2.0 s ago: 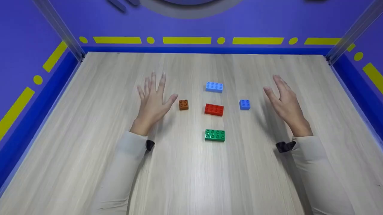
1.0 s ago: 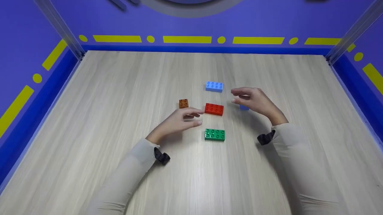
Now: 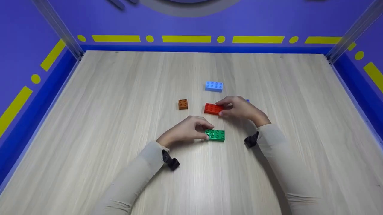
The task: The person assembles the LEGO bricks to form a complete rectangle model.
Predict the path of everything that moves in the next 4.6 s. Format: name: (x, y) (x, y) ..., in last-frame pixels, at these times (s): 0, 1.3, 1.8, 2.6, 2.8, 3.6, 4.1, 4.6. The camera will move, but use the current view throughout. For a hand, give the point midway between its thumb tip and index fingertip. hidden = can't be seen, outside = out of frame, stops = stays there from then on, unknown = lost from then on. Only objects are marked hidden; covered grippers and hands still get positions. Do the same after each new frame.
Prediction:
green 2x4 LEGO brick: (215, 136) (209, 130) (205, 127) (205, 122) (205, 121) (206, 120) (206, 120) hidden
red 2x4 LEGO brick: (214, 109) (218, 111) (221, 114) (224, 117) (224, 118) stops
left hand: (213, 135) (208, 132) (204, 128) (203, 124) (204, 123) stops
right hand: (220, 112) (224, 114) (227, 116) (230, 120) (231, 121) stops

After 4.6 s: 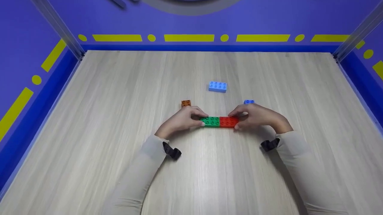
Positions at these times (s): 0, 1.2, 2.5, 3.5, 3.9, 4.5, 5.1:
light blue 2x4 LEGO brick: (218, 87) (218, 87) (218, 88) (220, 94) (223, 96) (224, 99) (223, 104)
right hand: (234, 125) (225, 90) (223, 91) (225, 97) (228, 98) (230, 102) (230, 108)

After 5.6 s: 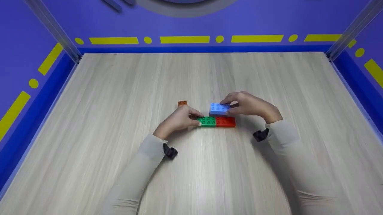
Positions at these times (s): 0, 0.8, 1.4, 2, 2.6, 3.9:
light blue 2x4 LEGO brick: (219, 109) (218, 115) (218, 116) (216, 117) stops
right hand: (226, 112) (225, 117) (224, 119) (223, 120) (221, 121) (220, 123)

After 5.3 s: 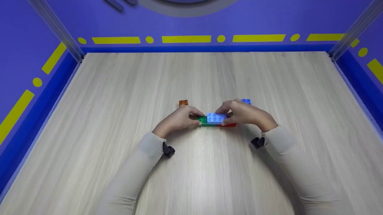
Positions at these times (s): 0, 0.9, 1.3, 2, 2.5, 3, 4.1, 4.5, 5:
brown 2x2 LEGO brick: (184, 103) (184, 103) (184, 103) (184, 105) (184, 105) (184, 106) (193, 109) (197, 111) (200, 114)
left hand: (205, 122) (194, 110) (189, 107) (189, 107) (189, 107) (188, 108) (198, 112) (202, 114) (205, 118)

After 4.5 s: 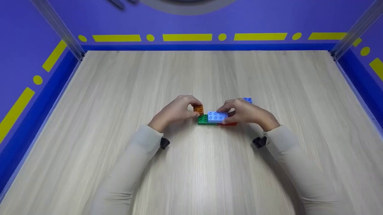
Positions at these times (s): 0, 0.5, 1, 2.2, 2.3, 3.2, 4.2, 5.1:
brown 2x2 LEGO brick: (198, 110) (201, 113) (203, 115) stops
left hand: (203, 113) (206, 116) (207, 119) stops

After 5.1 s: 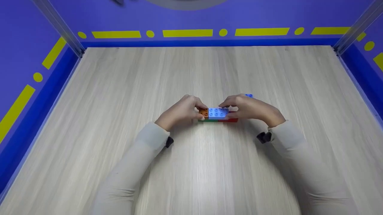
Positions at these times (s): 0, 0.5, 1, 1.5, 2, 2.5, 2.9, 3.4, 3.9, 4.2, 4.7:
right hand: (225, 115) (229, 110) (236, 106) (242, 103) (246, 102) (249, 102) stops

